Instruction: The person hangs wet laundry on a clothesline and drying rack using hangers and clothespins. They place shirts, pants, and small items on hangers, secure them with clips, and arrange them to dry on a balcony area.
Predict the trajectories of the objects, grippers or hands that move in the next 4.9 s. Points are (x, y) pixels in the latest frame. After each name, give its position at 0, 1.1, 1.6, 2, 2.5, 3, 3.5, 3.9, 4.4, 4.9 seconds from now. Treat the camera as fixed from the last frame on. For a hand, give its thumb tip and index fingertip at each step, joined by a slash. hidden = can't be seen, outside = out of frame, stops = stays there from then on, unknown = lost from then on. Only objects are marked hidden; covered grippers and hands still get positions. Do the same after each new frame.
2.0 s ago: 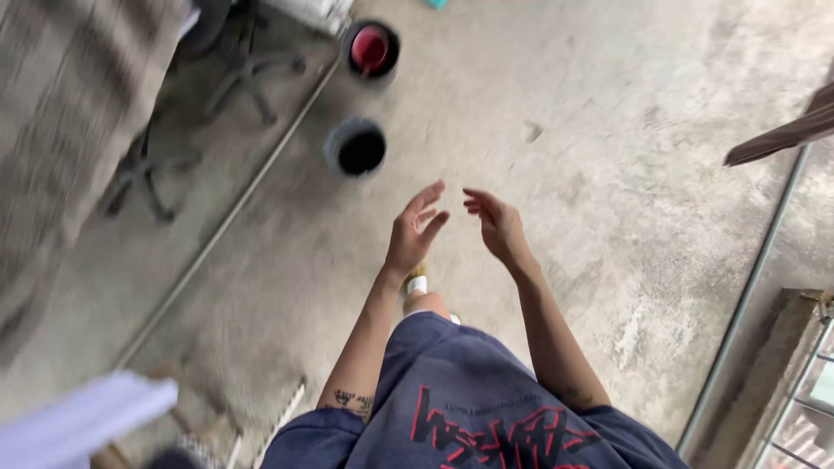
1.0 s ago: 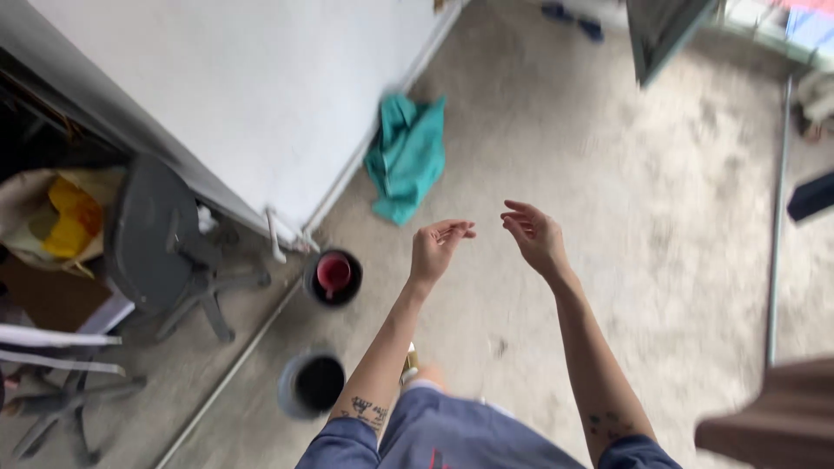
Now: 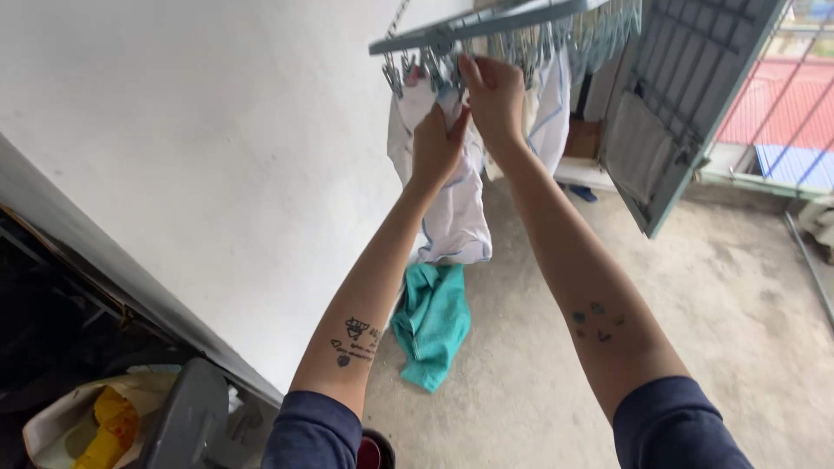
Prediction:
bundle of small white and pink baby cloths: (452, 189) (448, 177) (489, 206) (468, 192) (471, 204) (485, 224) (531, 181) (513, 186) (492, 218) (444, 246)
blue-grey plastic clip hanger: (508, 29) (514, 38) (518, 40) (526, 13) (526, 22) (501, 47) (506, 50) (509, 55) (458, 67) (458, 67)
left hand: (467, 113)/(455, 123) (445, 120)/(424, 112) (507, 135)/(488, 123) (505, 140)/(487, 126) (494, 143)/(482, 151) (503, 161)/(479, 156) (539, 126)/(507, 107) (529, 146)/(513, 146) (500, 179)/(491, 176) (461, 214)/(447, 205)
right hand: (464, 57)/(477, 97) (511, 55)/(489, 64) (492, 72)/(489, 84) (526, 52)/(515, 70) (448, 87)/(471, 110) (566, 32)/(540, 52) (562, 69)/(540, 68) (529, 56)/(526, 67) (470, 105)/(468, 107) (515, 139)/(542, 130)

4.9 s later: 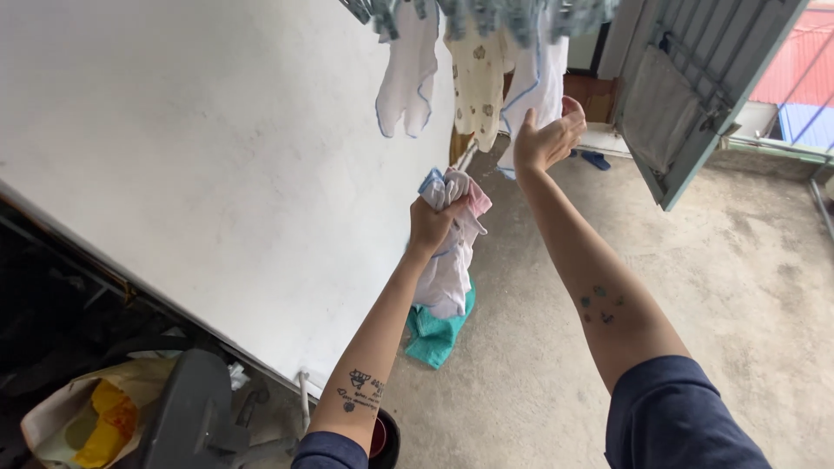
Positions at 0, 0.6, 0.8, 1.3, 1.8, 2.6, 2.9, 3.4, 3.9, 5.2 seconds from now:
bundle of small white and pink baby cloths: (451, 237) (552, 158) (537, 160) (497, 180) (480, 177) (516, 128) (500, 163) (482, 169) (476, 186) (489, 192)
blue-grey plastic clip hanger: (480, 16) (480, 16) (480, 16) (459, 26) (483, 2) (433, 7) (413, 22) (425, 17) (444, 21) (444, 37)
left hand: (470, 198)/(454, 187) (569, 126)/(526, 75) (542, 102)/(515, 82) (492, 131)/(450, 106) (479, 128)/(445, 105) (508, 102)/(482, 97) (498, 120)/(466, 95) (477, 135)/(461, 116) (472, 140)/(466, 117) (486, 154)/(448, 117)
right hand: (533, 107)/(567, 96) (535, 87)/(552, 63) (524, 75)/(510, 99) (495, 41)/(487, 63) (445, 39)/(446, 63) (396, 73)/(420, 97) (498, 52)/(500, 45) (474, 49)/(470, 56) (462, 49)/(468, 79) (482, 60)/(468, 51)

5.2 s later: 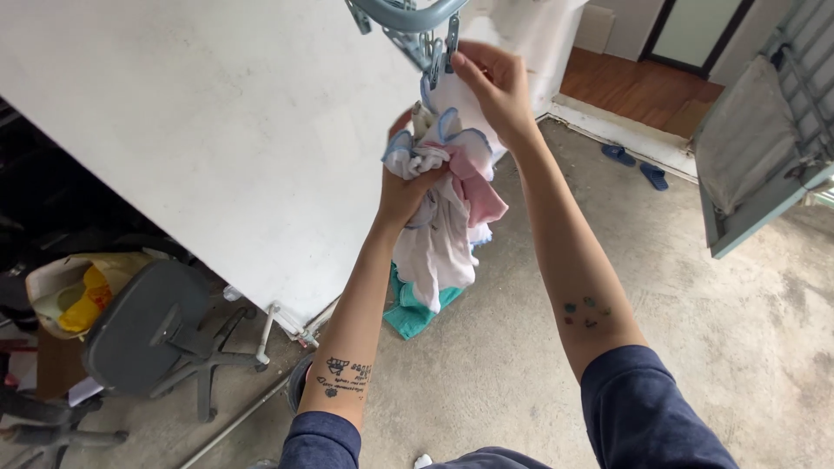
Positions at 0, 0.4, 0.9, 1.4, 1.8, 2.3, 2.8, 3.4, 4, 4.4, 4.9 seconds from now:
bundle of small white and pink baby cloths: (442, 208) (426, 207) (420, 211) (328, 320) outside outside outside hidden hidden hidden hidden
blue-grey plastic clip hanger: (410, 18) (406, 19) (418, 3) hidden hidden hidden hidden hidden hidden hidden hidden
left hand: (447, 166)/(416, 113) (433, 170)/(422, 139) (427, 177)/(418, 152) (317, 291)/(269, 286) outside outside outside unknown
right hand: (454, 55)/(450, 39) (421, 13)/(422, 31) (420, 34)/(404, 27) (338, 300)/(311, 268) outside outside outside unknown

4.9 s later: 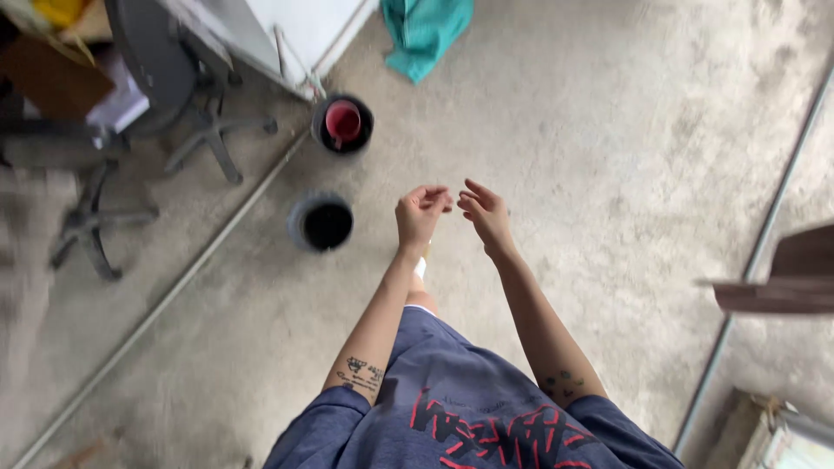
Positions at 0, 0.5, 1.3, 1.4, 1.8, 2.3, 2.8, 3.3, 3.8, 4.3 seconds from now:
left hand: (449, 188)/(451, 190) (529, 2)/outside outside outside outside unknown
right hand: (462, 193)/(467, 175) (571, 13)/(585, 5) outside outside outside unknown

